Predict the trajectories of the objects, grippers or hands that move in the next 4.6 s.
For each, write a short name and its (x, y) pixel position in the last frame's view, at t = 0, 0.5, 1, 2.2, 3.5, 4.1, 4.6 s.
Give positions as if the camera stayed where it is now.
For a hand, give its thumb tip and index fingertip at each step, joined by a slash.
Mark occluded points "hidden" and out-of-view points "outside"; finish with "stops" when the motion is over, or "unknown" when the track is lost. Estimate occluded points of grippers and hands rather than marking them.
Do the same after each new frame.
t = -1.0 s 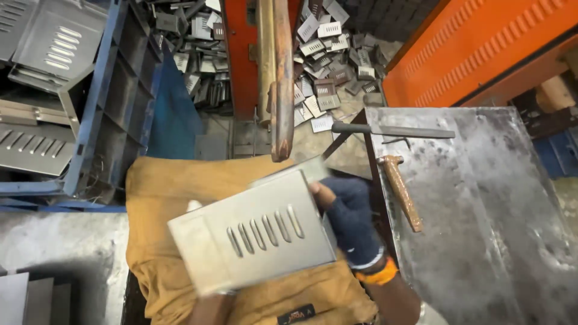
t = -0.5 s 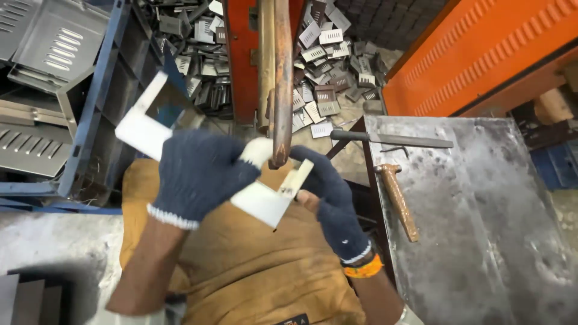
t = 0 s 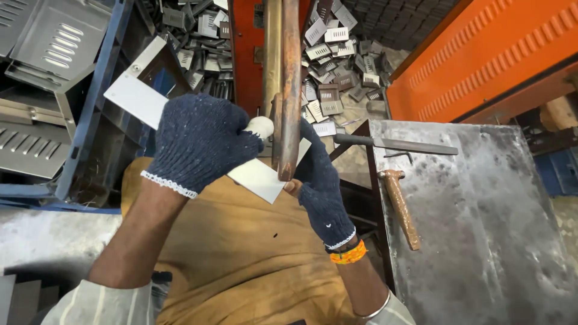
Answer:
louvered sheet-metal cover: (208, 140) (218, 134) (222, 120) (437, 216) (415, 215) hidden hidden
bent gray sheet-metal bracket: (6, 300) (6, 300) (6, 300) hidden outside outside (297, 217)
left hand: (259, 137)/(233, 138) (267, 132)/(244, 129) (275, 121)/(253, 117) (439, 296)/(446, 253) (34, 311)/outside outside/(50, 287) (98, 92)/(63, 70)
right hand: (279, 186)/(303, 123) (281, 176)/(306, 125) (309, 145)/(315, 107) (523, 212)/(496, 224) (175, 289)/(171, 276) (102, 310)/(32, 279) (324, 244)/(325, 215)

